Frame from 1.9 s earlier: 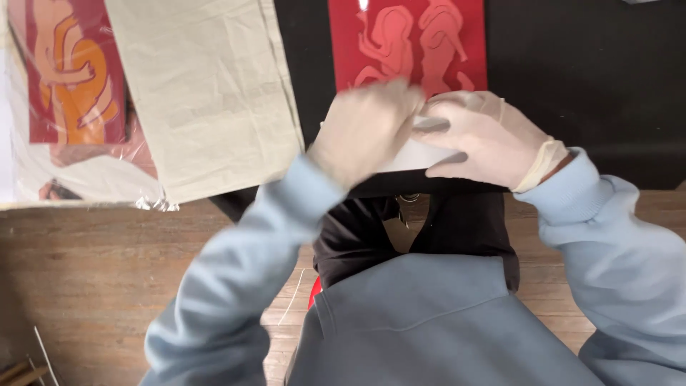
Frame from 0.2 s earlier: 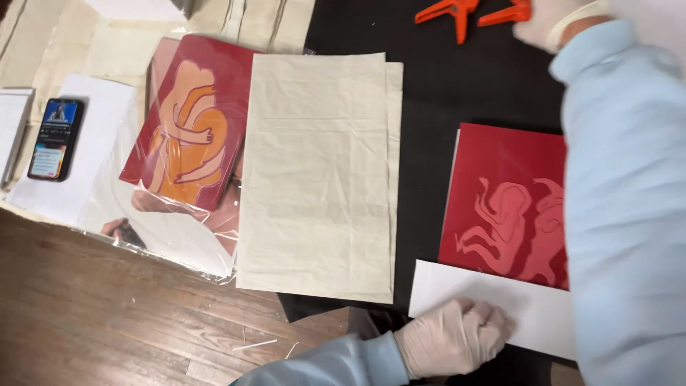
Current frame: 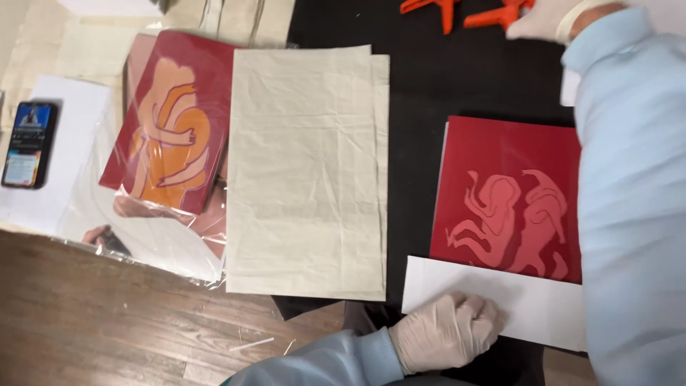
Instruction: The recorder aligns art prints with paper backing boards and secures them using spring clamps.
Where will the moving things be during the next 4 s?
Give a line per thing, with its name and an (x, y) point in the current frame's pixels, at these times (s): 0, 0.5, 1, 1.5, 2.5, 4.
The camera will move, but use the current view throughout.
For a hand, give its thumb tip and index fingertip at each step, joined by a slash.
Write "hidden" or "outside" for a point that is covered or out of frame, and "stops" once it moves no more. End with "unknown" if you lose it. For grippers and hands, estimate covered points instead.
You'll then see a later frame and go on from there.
orange spring clamp: (497, 16) outside outside outside (553, 374) hidden
folded white paper strip: (498, 302) (511, 289) (517, 303) (512, 299) (520, 309) (521, 307)
left hand: (489, 330)/(497, 308) (488, 315)/(518, 297) (488, 309)/(521, 306) (495, 310)/(495, 300) (506, 319)/(500, 317) (504, 325)/(499, 318)
right hand: (515, 29)/(535, 18) outside (660, 310)/outside (674, 385)/(683, 340) outside/(526, 368) (550, 344)/(546, 313)

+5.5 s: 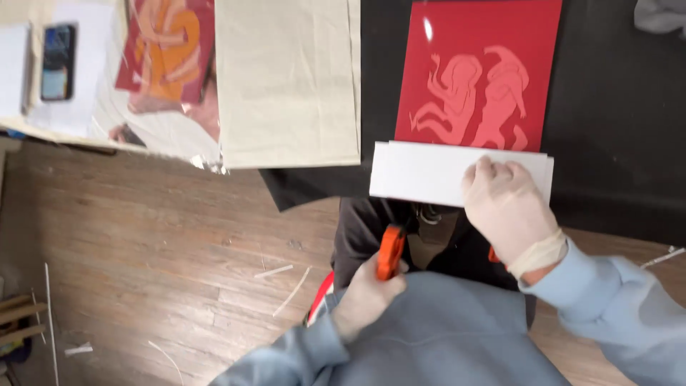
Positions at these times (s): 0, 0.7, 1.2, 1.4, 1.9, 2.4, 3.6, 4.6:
orange spring clamp: (390, 252) (411, 222) (421, 203) (423, 202) (426, 195) (422, 211) stops
left hand: (405, 278)/(404, 263) (431, 239)/(418, 243) (442, 221)/(427, 224) (443, 218)/(429, 220) (444, 213)/(430, 210) (443, 281)/(439, 264) (479, 190)/(477, 188) (481, 189)/(480, 182)
right hand: (494, 188)/(487, 167) (499, 193)/(486, 169) (502, 192)/(486, 166) (501, 193)/(487, 167) (499, 193)/(489, 168) (495, 194)/(489, 171) (514, 263)/(488, 240) (556, 278)/(551, 250)

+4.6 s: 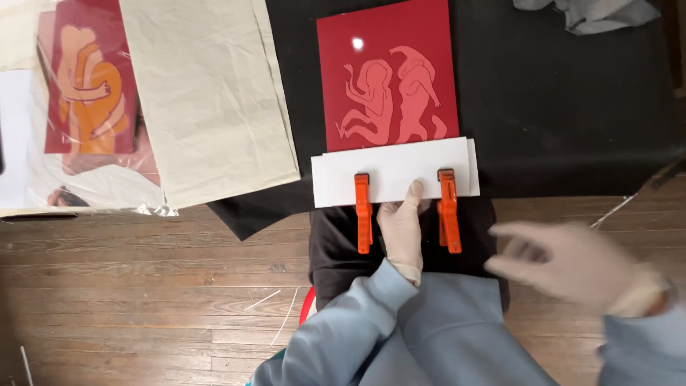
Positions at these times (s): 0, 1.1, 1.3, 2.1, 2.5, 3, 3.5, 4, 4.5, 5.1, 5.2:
folded white paper strip: (394, 172) (381, 228) (397, 221) (412, 218) (414, 220) (415, 215) (415, 194) (371, 149) stops
large white paper sheet: hidden outside outside outside outside (417, 11) (416, 7) (398, 8) stops
grey cloth: (590, 14) (590, 14) (590, 14) (590, 14) (590, 14) (590, 14) (590, 14) (590, 14) (590, 14) outside (446, 3)
left hand: (414, 183)/(415, 176) (409, 225)/(408, 230) (416, 216)/(412, 220) (434, 219)/(427, 228) (435, 221)/(425, 224) (437, 214)/(430, 221) (439, 184)/(439, 220) (435, 81)/(414, 84) (424, 31)/outside (414, 28)/outside (412, 24)/outside
right hand: (489, 255)/(486, 229) outside outside outside outside (435, 49)/(398, 17) (436, 42)/(399, 14) (433, 35)/(395, 6) outside outside outside

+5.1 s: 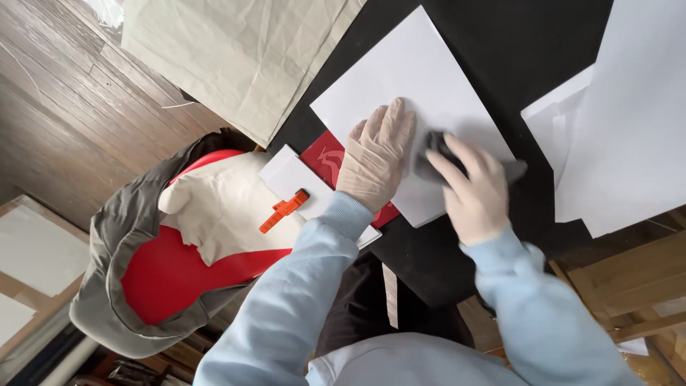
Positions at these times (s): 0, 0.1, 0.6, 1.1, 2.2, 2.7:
grey cloth: (456, 161) (447, 141) (439, 102) (438, 92) (484, 170) (415, 67)
left hand: (400, 160)/(410, 112) (400, 159)/(409, 109) (406, 161)/(404, 126) (406, 162)/(401, 134) (407, 159)/(403, 124) (401, 157)/(392, 130)
right hand: (452, 181)/(435, 155) (436, 172)/(424, 140) (433, 124)/(411, 102) (429, 111)/(407, 89) (480, 183)/(459, 164) (406, 82)/(384, 64)

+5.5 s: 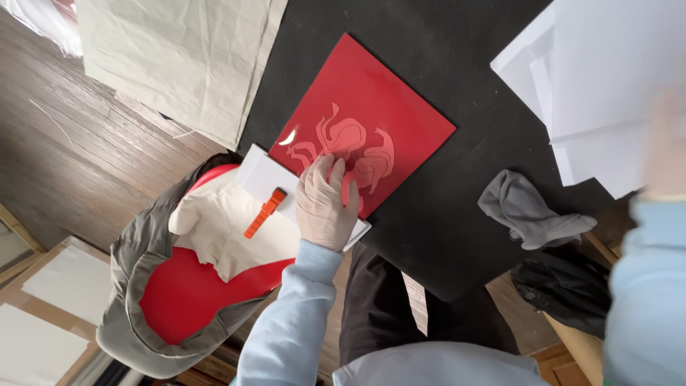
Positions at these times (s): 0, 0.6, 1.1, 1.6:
left hand: (351, 183)/(338, 160) (339, 182)/(321, 163) (337, 181)/(316, 162) (340, 179)/(315, 157)
right hand: (655, 132)/(652, 150) (364, 133)/(358, 88) (372, 131)/(361, 82) (355, 150)/(329, 114)

